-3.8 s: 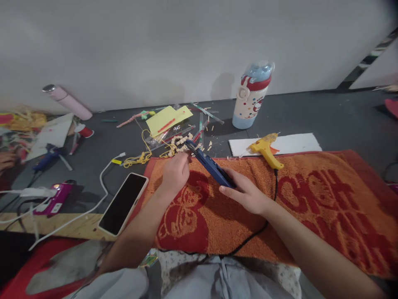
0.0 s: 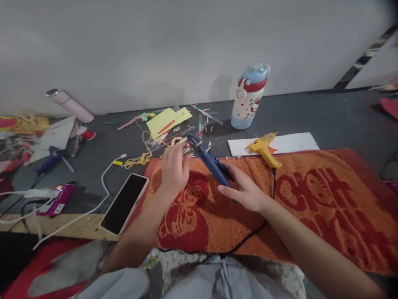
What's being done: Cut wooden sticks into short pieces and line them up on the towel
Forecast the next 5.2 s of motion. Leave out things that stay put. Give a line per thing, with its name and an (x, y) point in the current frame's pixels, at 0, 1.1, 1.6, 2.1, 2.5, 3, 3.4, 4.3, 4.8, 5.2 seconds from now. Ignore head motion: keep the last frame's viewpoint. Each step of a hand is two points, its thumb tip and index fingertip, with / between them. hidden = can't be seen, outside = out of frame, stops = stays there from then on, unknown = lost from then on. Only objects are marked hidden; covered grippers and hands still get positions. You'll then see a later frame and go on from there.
blue-handled cutting pliers: (211, 163) (206, 169) (208, 169) (208, 170) (209, 166) (210, 168) (210, 170) stops
thin wooden stick: (186, 151) (179, 158) (181, 156) (180, 157) (180, 151) (183, 157) (182, 158) hidden hidden hidden
left hand: (188, 156)/(190, 150) (190, 163)/(188, 158) (194, 163)/(192, 150) (191, 165)/(190, 152) (197, 158)/(190, 154) (196, 159)/(185, 160) (194, 161)/(193, 159) stops
right hand: (217, 187)/(216, 164) (216, 194)/(214, 172) (217, 194)/(214, 172) (219, 195)/(213, 173) (218, 190)/(216, 170) (222, 192)/(217, 170) (221, 193)/(215, 172) stops

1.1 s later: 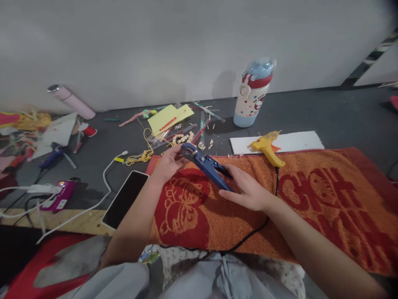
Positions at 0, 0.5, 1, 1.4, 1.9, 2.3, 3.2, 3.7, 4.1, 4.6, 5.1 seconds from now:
left hand: (191, 160)/(190, 156) (195, 160)/(193, 147) (193, 162)/(191, 150) (198, 156)/(191, 152) (197, 156)/(187, 157) (196, 159)/(194, 157) stops

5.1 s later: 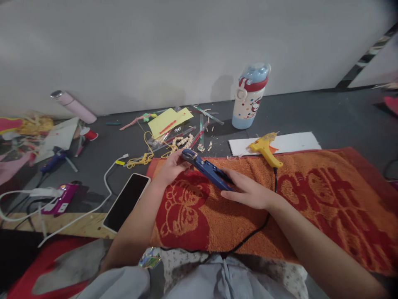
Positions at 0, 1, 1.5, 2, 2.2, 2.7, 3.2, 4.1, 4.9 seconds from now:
blue-handled cutting pliers: (208, 169) (211, 167) (212, 168) (211, 166) (211, 165) (211, 164) (211, 164) (204, 160) (202, 163)
thin wooden stick: hidden (183, 156) (185, 157) (184, 156) (184, 156) (184, 156) (184, 156) (175, 159) (172, 162)
left hand: (195, 163)/(193, 160) (197, 159)/(194, 159) (193, 157)/(192, 168) (190, 157)/(194, 161) (191, 156)/(195, 160) (189, 155)/(193, 163) (190, 156)/(192, 166) (214, 172)/(211, 163) (216, 174)/(210, 165)
right hand: (220, 193)/(214, 174) (220, 192)/(217, 171) (220, 193)/(217, 169) (221, 188)/(216, 169) (221, 186)/(215, 169) (221, 184)/(215, 171) (222, 183)/(215, 170) (215, 183)/(210, 167) (213, 186)/(206, 173)

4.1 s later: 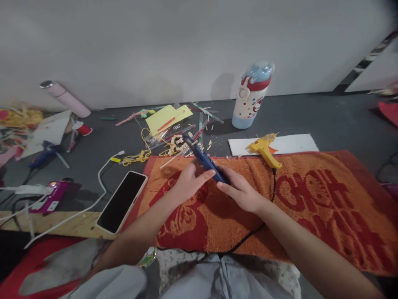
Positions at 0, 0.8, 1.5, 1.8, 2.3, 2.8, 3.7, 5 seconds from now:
blue-handled cutting pliers: (204, 159) (202, 162) (214, 158) (209, 165) (207, 169) (208, 169) (212, 163) (212, 161)
thin wooden stick: (174, 158) (171, 160) (186, 143) (183, 153) (179, 156) (179, 156) (185, 151) (183, 150)
left hand: (215, 171)/(211, 162) (217, 174)/(210, 165) (199, 162)/(193, 158) (190, 154)/(191, 144) (193, 158)/(193, 149) (194, 159)/(192, 150) (189, 155)/(193, 155) (188, 156)/(194, 154)
right hand: (215, 183)/(210, 167) (213, 186)/(205, 173) (221, 177)/(215, 162) (218, 187)/(213, 165) (218, 190)/(212, 174) (220, 190)/(211, 175) (219, 185)/(216, 164) (223, 182)/(216, 163)

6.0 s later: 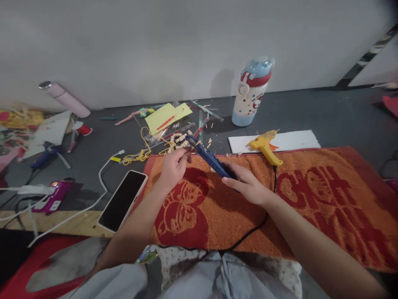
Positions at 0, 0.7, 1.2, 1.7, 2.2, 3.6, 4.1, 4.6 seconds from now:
thin wooden stick: (182, 149) (180, 149) (180, 149) (175, 149) (173, 149) (180, 149) (186, 146) (173, 155)
left hand: (188, 152)/(194, 156) (190, 152)/(194, 158) (189, 153)/(188, 163) (188, 152)/(190, 161) (189, 152)/(192, 154) (188, 153)/(188, 163) (207, 164)/(204, 163) (219, 171)/(214, 165)

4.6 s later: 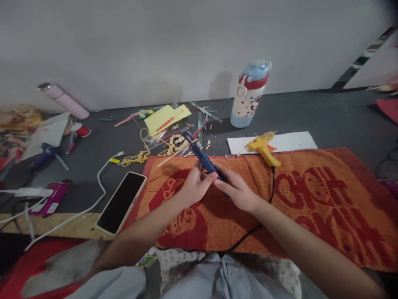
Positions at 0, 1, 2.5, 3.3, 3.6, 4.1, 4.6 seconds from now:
blue-handled cutting pliers: (203, 158) (221, 150) (236, 143) (234, 143) (233, 144) (232, 144) (230, 145)
thin wooden stick: (172, 156) (188, 158) (187, 166) (186, 165) (186, 165) (186, 165) (193, 157)
left hand: (218, 172)/(212, 166) (208, 162)/(209, 168) (212, 177)/(215, 175) (211, 176)/(209, 175) (210, 175)/(206, 176) (210, 176)/(205, 176) (196, 167)/(192, 168)
right hand: (214, 181)/(206, 165) (226, 162)/(226, 169) (240, 157)/(238, 164) (239, 157)/(236, 164) (238, 157)/(236, 164) stops

